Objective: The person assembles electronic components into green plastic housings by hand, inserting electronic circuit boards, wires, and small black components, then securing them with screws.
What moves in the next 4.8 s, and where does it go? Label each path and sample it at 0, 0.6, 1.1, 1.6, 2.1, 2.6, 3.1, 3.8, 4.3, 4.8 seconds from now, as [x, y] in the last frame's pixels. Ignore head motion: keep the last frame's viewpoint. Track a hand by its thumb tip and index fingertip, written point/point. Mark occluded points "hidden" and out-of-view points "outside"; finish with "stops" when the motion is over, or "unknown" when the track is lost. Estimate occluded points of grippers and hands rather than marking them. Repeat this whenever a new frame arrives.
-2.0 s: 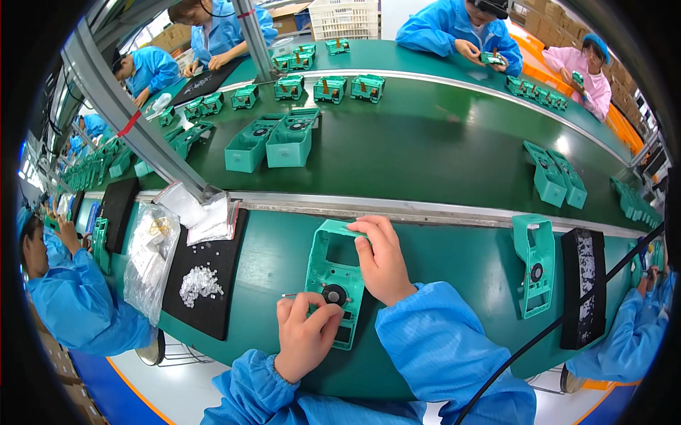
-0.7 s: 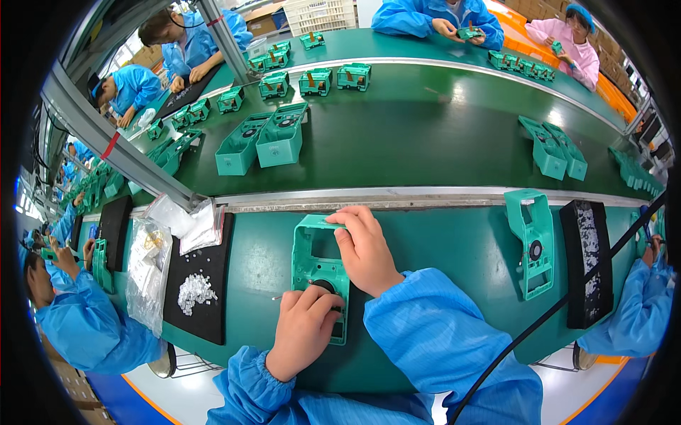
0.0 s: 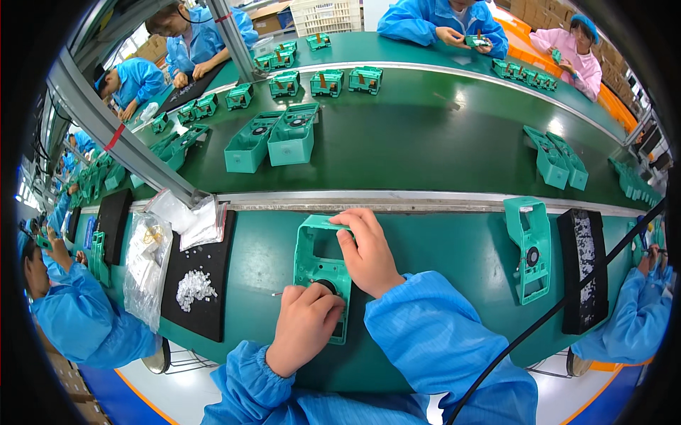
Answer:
green plastic housing with fan: [322, 277] [321, 279] [372, 204] [384, 145] stops
green plastic housing with fan: [293, 135] [293, 135] [293, 135] [293, 135] [343, 259] [298, 238] [337, 252] [337, 252] [337, 252] [339, 272]
left hand: [336, 312]/[339, 306] [261, 315]/[260, 310] [267, 322]/[264, 313] [276, 327]/[271, 317] [206, 316]/[201, 307] [207, 304]/[204, 302] [315, 364]/[323, 364] [407, 335]/[413, 324] [404, 332]/[404, 312] [340, 344]/[339, 331]
right hand: [342, 231]/[335, 222] [328, 225]/[306, 208] [440, 184]/[437, 176] [366, 125]/[385, 118] [366, 204]/[350, 205] [310, 270]/[296, 268] [323, 372]/[313, 367] [405, 327]/[413, 321] [407, 295]/[412, 291] [350, 257]/[354, 251]

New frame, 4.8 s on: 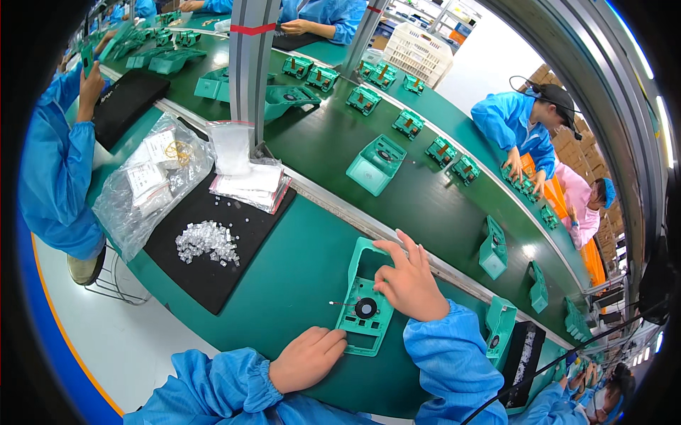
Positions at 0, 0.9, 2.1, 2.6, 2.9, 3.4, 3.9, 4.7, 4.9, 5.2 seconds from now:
green plastic housing with fan: [367, 297] [365, 296] [477, 230] stops
green plastic housing with fan: [377, 165] [377, 165] [393, 178] [360, 317] [368, 307] stops
left hand: [336, 358]/[342, 347] [338, 355]/[342, 347] [318, 346]/[325, 335] [207, 263]/[207, 253] [211, 262]/[210, 259] [326, 385]/[332, 386] [338, 393]/[341, 384] [342, 374]/[350, 360] stops
right hand: [378, 288]/[385, 286] [376, 284]/[379, 278] [401, 189]/[405, 192] [362, 290]/[351, 289] [335, 333]/[320, 323] [338, 393]/[338, 386] [352, 390]/[352, 384] [379, 313]/[386, 309] [375, 304]/[382, 302] [375, 304]/[380, 302]

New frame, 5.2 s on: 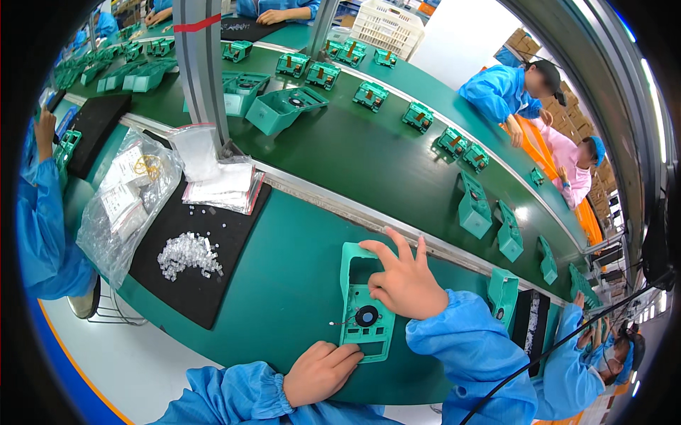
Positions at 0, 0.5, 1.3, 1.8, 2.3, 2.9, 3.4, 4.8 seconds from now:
green plastic housing with fan: [367, 303] [366, 303] [346, 300] [344, 297] [357, 297] [358, 298] [364, 299] [353, 313]
left hand: [351, 370]/[361, 358] [347, 367]/[361, 356] [191, 268]/[192, 256] [210, 234]/[210, 232] [305, 331]/[312, 331] [309, 332]/[318, 332] [313, 333]/[322, 332] [321, 331]/[326, 327]
right hand: [378, 294]/[383, 292] [379, 284]/[376, 279] [360, 279]/[351, 256] [366, 296]/[360, 276] [356, 257]/[354, 241] [346, 261]/[347, 249] [346, 261]/[348, 250] [326, 272]/[316, 265]

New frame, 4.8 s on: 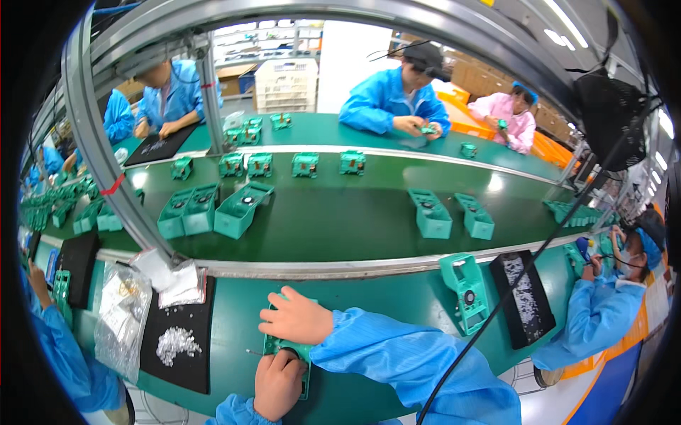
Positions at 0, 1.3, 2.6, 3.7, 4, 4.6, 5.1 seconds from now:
green plastic housing with fan: [287, 351] [384, 217] stops
green plastic housing with fan: [466, 293] [403, 331] [285, 354] [296, 349] [290, 351] [287, 354] [276, 349]
left hand: [300, 374]/[301, 370] [202, 376]/[201, 368] [316, 406]/[310, 397] [337, 415]/[337, 393] [323, 417]/[324, 397] [198, 335]/[196, 331] [192, 336]/[190, 332]
right hand: [279, 326]/[269, 322] [409, 282]/[391, 275] [314, 366]/[316, 361] [304, 335]/[307, 332] [307, 341]/[299, 327] [301, 346]/[289, 323] [292, 347]/[281, 326]

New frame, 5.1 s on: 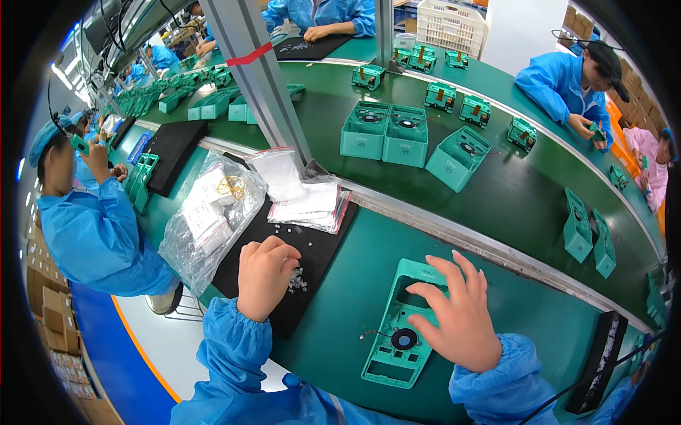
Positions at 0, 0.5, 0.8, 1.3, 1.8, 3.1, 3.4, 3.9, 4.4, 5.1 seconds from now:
green plastic housing with fan: [405, 324] [405, 324] [405, 324] [405, 324] [407, 318] [417, 316] [421, 318] [431, 315] [420, 336] [586, 239]
left hand: [295, 264]/[295, 260] [297, 266]/[298, 261] [297, 267]/[298, 262] [295, 266]/[296, 263] [359, 342]/[365, 340] [387, 353]/[397, 351] [386, 355]/[396, 349] [392, 353]/[398, 349] [394, 356]/[400, 351] [334, 339]/[340, 326]

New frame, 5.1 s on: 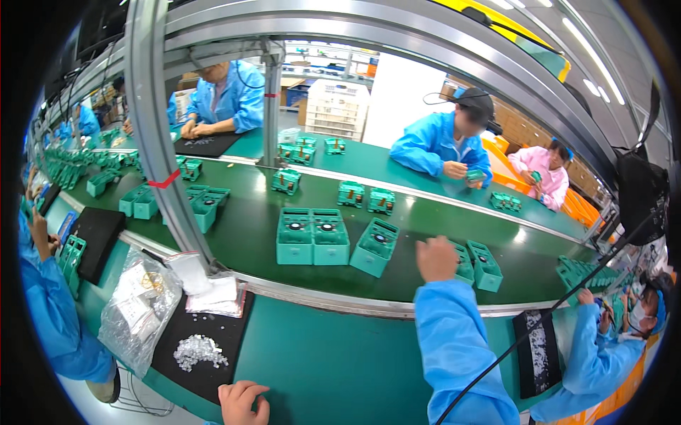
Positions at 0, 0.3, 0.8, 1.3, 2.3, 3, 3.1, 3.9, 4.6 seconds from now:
green plastic housing with fan: [375, 246] [381, 228] [370, 367] [361, 363] [382, 365] stops
green plastic housing with fan: [330, 236] [341, 234] [316, 354] [310, 361] stops
left hand: [262, 400]/[264, 388] [252, 407]/[252, 395] [193, 376]/[191, 368] [217, 367]/[217, 366] outside/[378, 424] outside/[393, 410] outside/[393, 411] outside/[394, 407] outside/[389, 409]
right hand: [415, 247]/[426, 252] [353, 240]/[365, 240] [367, 329]/[361, 331] [363, 325]/[351, 321] outside/[377, 420] [389, 357]/[396, 355] [389, 356]/[396, 356] [387, 351]/[394, 351] [386, 354]/[388, 344]

